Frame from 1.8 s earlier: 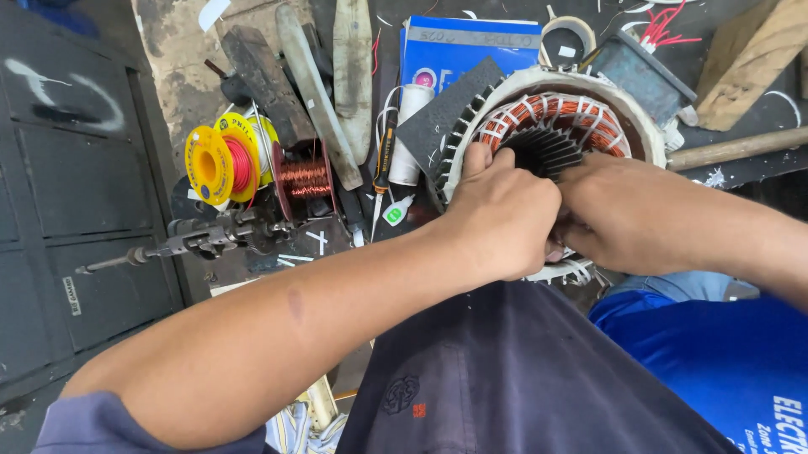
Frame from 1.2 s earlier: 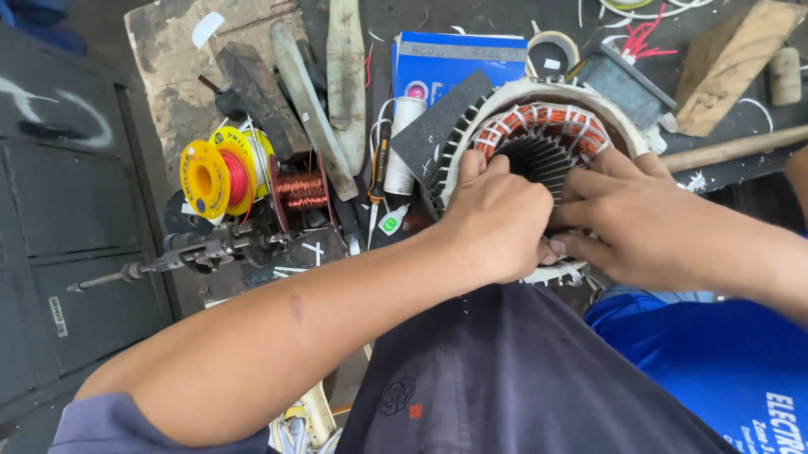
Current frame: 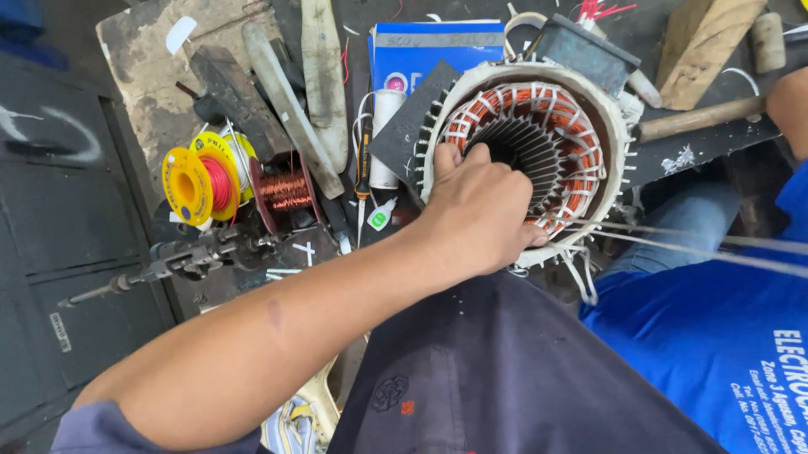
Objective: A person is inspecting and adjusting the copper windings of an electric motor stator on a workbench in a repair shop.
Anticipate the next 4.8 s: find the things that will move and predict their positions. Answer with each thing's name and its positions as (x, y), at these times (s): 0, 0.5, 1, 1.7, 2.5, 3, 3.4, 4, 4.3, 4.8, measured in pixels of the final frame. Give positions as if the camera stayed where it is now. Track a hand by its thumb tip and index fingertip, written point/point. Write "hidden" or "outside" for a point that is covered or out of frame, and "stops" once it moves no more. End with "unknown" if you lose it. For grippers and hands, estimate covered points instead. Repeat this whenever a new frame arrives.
white lacing cord: hidden hidden hidden (560, 221) (608, 211) (625, 207) (625, 283) (614, 246) (605, 218) (540, 198)
left hand: (535, 238)/(508, 220) (531, 239)/(499, 232) (535, 238)/(502, 228) (545, 244)/(505, 227) (542, 247)/(503, 229) (541, 241)/(499, 232) (543, 239)/(500, 237) (544, 240)/(505, 224) (548, 239)/(509, 222) (538, 243)/(504, 213)

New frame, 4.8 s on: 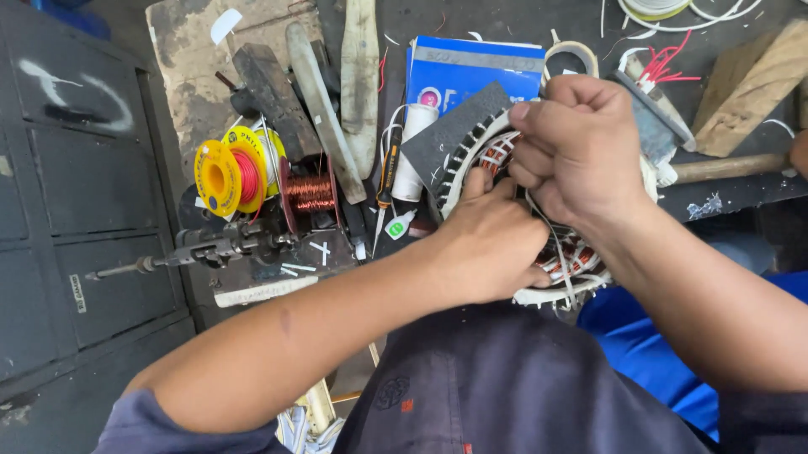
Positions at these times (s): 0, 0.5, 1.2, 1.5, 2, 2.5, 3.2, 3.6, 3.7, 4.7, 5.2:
motor stator with copper windings: (545, 202) (554, 204) (563, 211) (561, 212) (565, 200) (575, 213) (573, 221) (550, 210) (549, 208) (562, 206) (563, 204)
white lacing cord: (555, 246) (647, 357) (660, 319) (568, 182) (573, 158) (583, 182) (585, 156) (580, 171) (589, 167) (717, 317) (719, 341)
left hand: (547, 282)/(518, 247) (518, 313)/(555, 256) (567, 303)/(564, 232) (563, 207)/(561, 205) (563, 219)/(557, 215) (562, 229)/(561, 240) (566, 203)/(569, 227) (577, 201)/(577, 224) (583, 200)/(573, 226) (542, 307)/(564, 280) (532, 287)/(569, 277)
right hand: (516, 104)/(588, 135) (700, 409)/outside (657, 198)/(767, 254) (585, 111)/(677, 137) (588, 82)/(679, 113) (609, 109)/(716, 139) (571, 255)/(566, 243) (539, 255)/(527, 260) (537, 252)/(526, 259) (639, 368)/(624, 354) (645, 406)/(637, 405)

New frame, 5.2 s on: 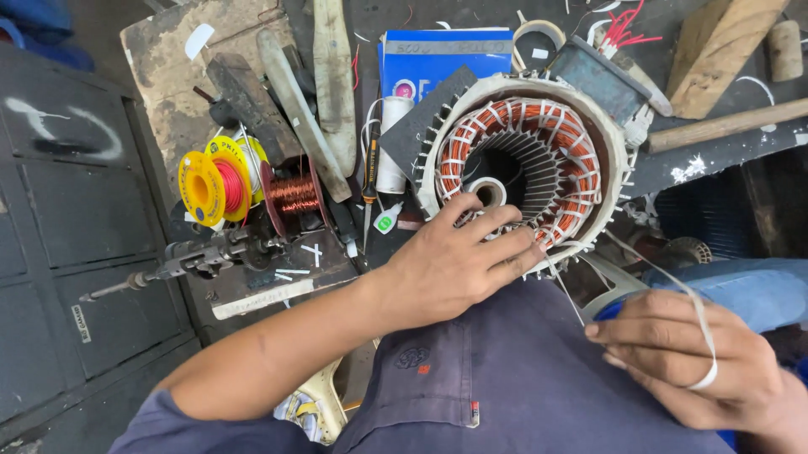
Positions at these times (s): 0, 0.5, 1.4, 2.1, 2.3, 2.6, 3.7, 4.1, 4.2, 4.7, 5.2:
motor stator with copper windings: (523, 173) (521, 175) (511, 176) (509, 169) (507, 170) (500, 168) (506, 173) (508, 169) stops
white lacing cord: (682, 288) (649, 316) hidden hidden hidden (540, 245) (544, 262) (555, 252) (558, 249) (574, 235) (554, 251)
left hand: (502, 258)/(536, 244) (518, 262)/(540, 246) (505, 263)/(529, 245) (497, 255)/(530, 240) (500, 253)/(523, 246) (499, 250)/(527, 238) (509, 254)/(532, 241) (505, 254)/(530, 236) (508, 256)/(532, 235) (515, 249)/(540, 238) (513, 248)/(548, 233)
right hand: (617, 360)/(611, 361) (658, 434)/(652, 418) (616, 337)/(612, 330) (550, 230)/(560, 241) (536, 232)/(569, 245) (560, 228)/(560, 203) (535, 218)/(548, 217) unknown

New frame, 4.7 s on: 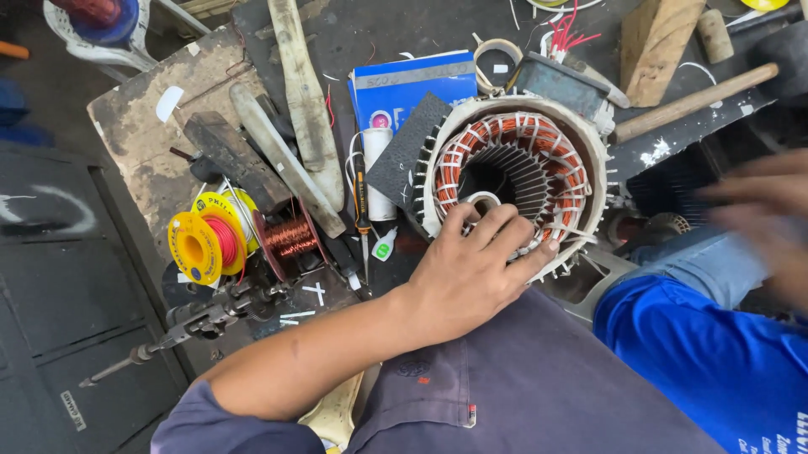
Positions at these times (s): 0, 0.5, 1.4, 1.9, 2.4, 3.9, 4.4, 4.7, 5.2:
white lacing cord: (581, 236) (564, 253) (491, 162) (491, 167) (631, 308) hidden hidden hidden hidden
left hand: (527, 258)/(549, 244) (526, 258)/(557, 237) (521, 271)/(535, 220) (526, 249)/(543, 234) (536, 287)/(543, 244) (524, 279)/(536, 254) (518, 286)/(532, 251) (522, 279)/(533, 251) (518, 285)/(535, 256)
right hand: (643, 230)/(638, 201) (559, 236)/(582, 257) (451, 136)/(507, 119) (443, 130)/(509, 112) (630, 335)/(716, 361) (544, 237)/(562, 243) unknown

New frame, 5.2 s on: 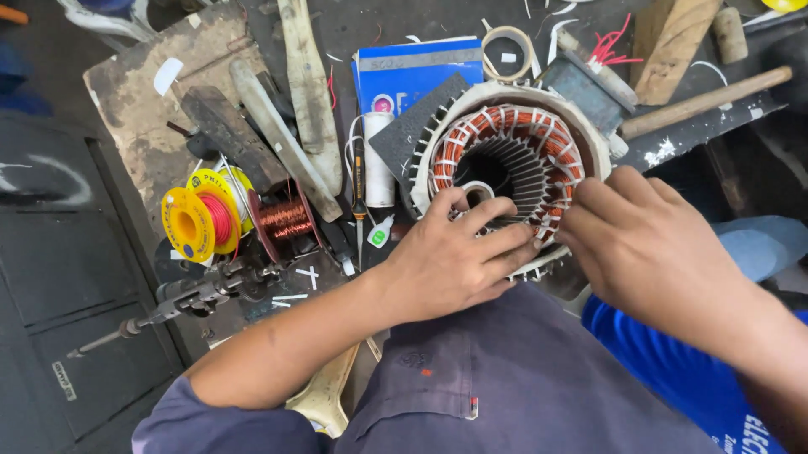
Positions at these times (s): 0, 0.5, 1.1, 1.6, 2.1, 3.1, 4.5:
motor stator with copper windings: (511, 178) (512, 177) (510, 174) (516, 178) (529, 184) (516, 172) (516, 173)
white lacing cord: hidden hidden (516, 146) (523, 150) (636, 229) (583, 285) (564, 269)
left hand: (514, 278)/(534, 249) (518, 272)/(530, 249) (501, 267)/(516, 251) (517, 214)/(500, 210) (553, 253)/(544, 226) (550, 271)/(533, 232) (536, 261)/(546, 237)
right hand: (562, 231)/(587, 237) (557, 159)/(666, 144) (502, 91)/(588, 74) (514, 75)/(611, 77) (620, 201)/(726, 223) (610, 300)/(645, 330) (580, 271)/(610, 291)

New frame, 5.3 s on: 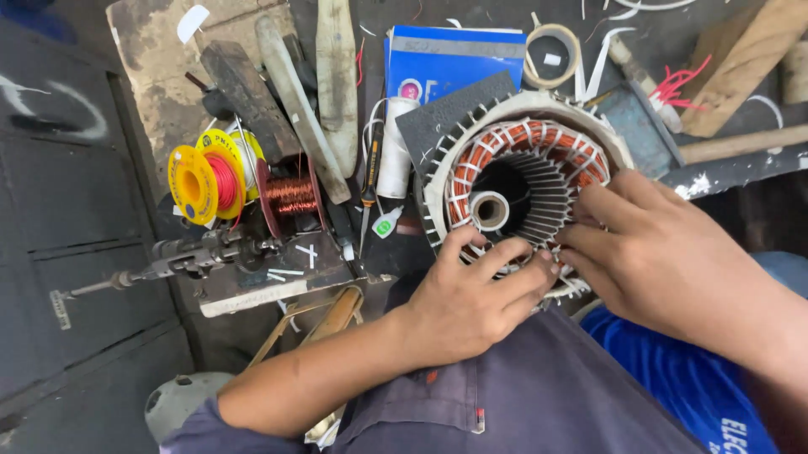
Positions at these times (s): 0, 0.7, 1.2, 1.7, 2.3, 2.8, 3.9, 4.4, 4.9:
white lacing cord: (568, 282) (581, 275) (638, 289) (688, 302) (575, 311) (574, 311) (582, 264) (516, 177) (519, 164)
left hand: (542, 286)/(549, 270) (527, 284)/(541, 272) (529, 277)/(544, 266) (537, 281)/(550, 268) (539, 291)/(551, 274) (537, 294)/(535, 281) (534, 289)/(528, 280) (535, 275)/(522, 274) (548, 288)/(550, 266)
right hand: (570, 249)/(585, 250) (580, 287)/(620, 293) unknown

